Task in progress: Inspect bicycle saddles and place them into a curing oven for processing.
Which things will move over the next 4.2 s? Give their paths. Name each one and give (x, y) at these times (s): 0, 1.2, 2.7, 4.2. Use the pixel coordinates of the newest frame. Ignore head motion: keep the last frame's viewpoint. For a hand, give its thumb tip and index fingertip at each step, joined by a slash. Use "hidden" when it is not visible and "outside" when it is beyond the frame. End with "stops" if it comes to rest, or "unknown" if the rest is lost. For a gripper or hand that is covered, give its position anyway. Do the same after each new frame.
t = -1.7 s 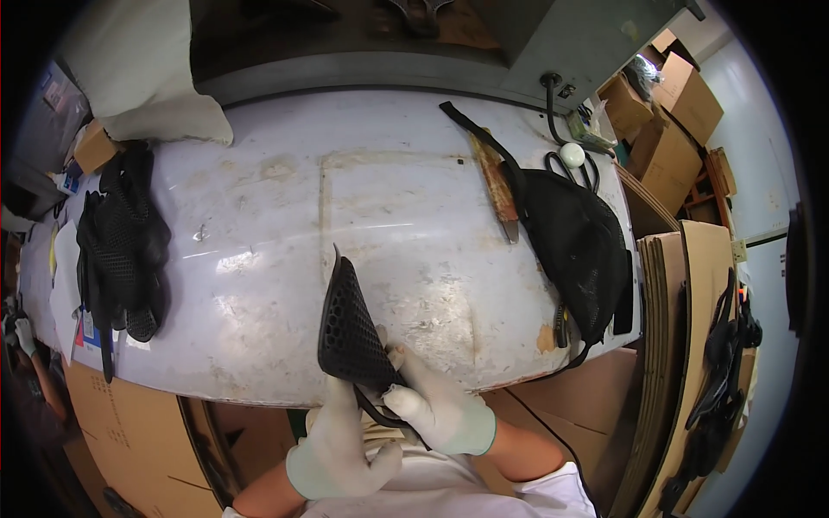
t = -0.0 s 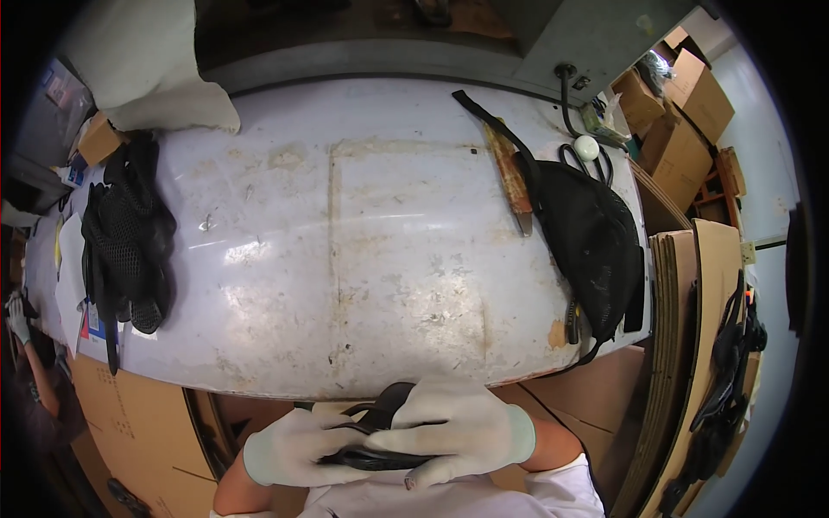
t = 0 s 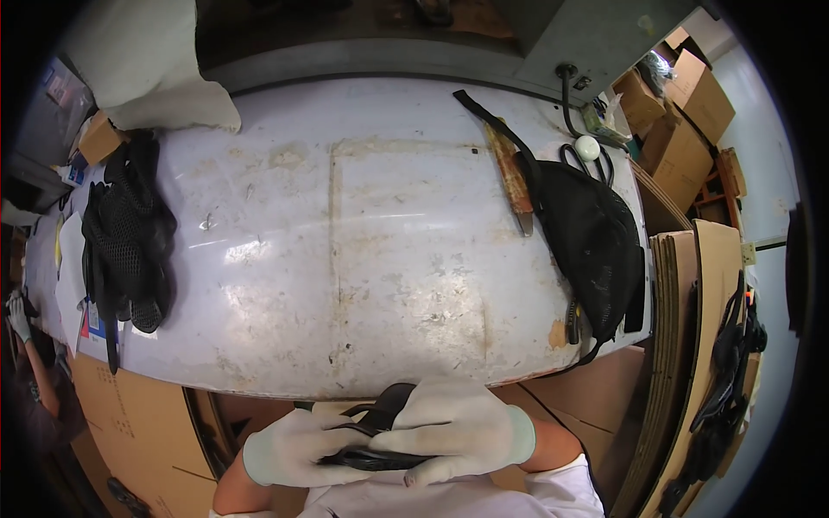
black lattice bicycle saddle: (380, 430) (380, 390) (387, 389) (392, 420)
left hand: (366, 470)/(367, 438) (401, 453)/(398, 411) (406, 455)/(387, 418) (375, 428)/(363, 391)
right hand: (403, 477)/(387, 436) (413, 438)/(416, 408) (407, 445)/(415, 404) (411, 389)/(414, 385)

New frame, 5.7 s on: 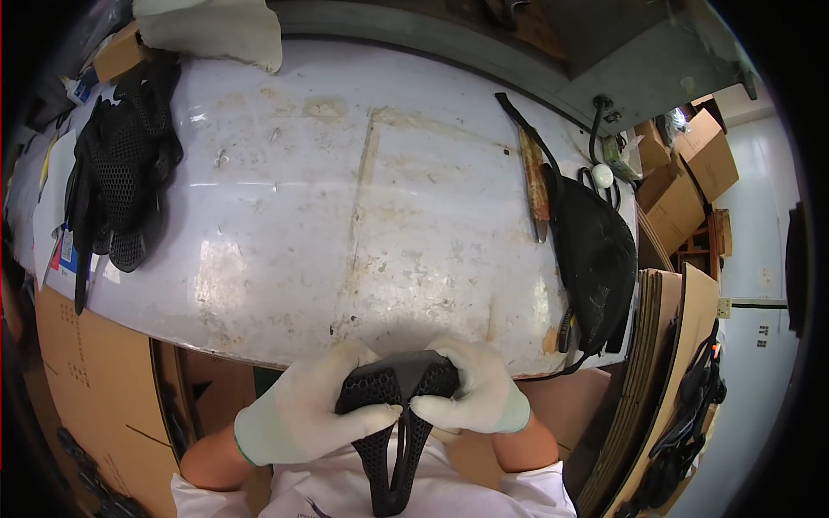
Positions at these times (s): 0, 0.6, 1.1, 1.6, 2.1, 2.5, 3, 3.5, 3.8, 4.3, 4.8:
black lattice bicycle saddle: (399, 408) (396, 412) (384, 379) (379, 349) (362, 252) (703, 316) hidden hidden hidden (691, 399) (691, 399)
black lattice saddle cover: hidden hidden hidden hidden hidden hidden hidden (147, 187) (169, 217) (414, 285) (476, 253)
black saddle base with rails: (500, 13) (500, 13) (500, 13) (500, 13) (500, 13) (500, 13) (500, 13) (500, 13) (500, 13) (500, 13) outside
left hand: (397, 420)/(371, 377) (394, 400)/(370, 390) (341, 377)/(342, 360) (388, 437)/(392, 380) (208, 249)/(262, 212) (247, 285)/(295, 233) (237, 286)/(248, 269) (115, 211)/(97, 200) (63, 294)/(63, 264) (431, 192)/(408, 186) (502, 26)/outside
right hand: (414, 410)/(419, 371) (430, 374)/(419, 379) (468, 352)/(398, 346) (464, 343)/(450, 324) (439, 370)/(413, 343) (695, 350)/(692, 345) (701, 340)/(703, 332) (401, 362)/(396, 348) (420, 334)/(447, 278) (505, 329)/(461, 322) (533, 327)/(520, 320)

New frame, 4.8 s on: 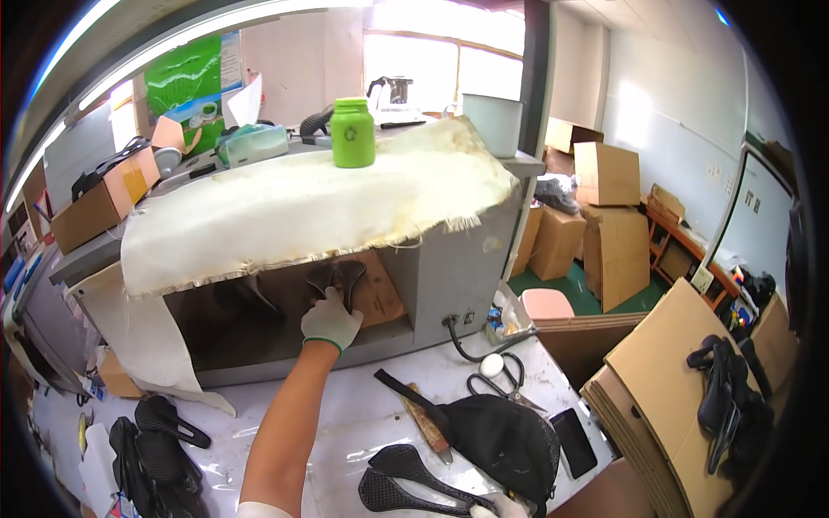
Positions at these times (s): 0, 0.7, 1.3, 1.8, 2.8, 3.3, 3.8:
black lattice saddle cover: (414, 486) (306, 501) stops
black saddle base with rails: (335, 281) (367, 289) (348, 283) hidden hidden hidden hidden
glossy black saddle base: (246, 295) (246, 295) (246, 295) (268, 303) outside stops
left hand: (357, 311)/(332, 293) outside outside outside unknown
right hand: (474, 512)/(470, 510) (438, 318)/(422, 318) (320, 310)/(315, 311) (324, 289)/(316, 292) (393, 421)/(376, 412) (401, 442)/(381, 438) (433, 448)/(411, 443)

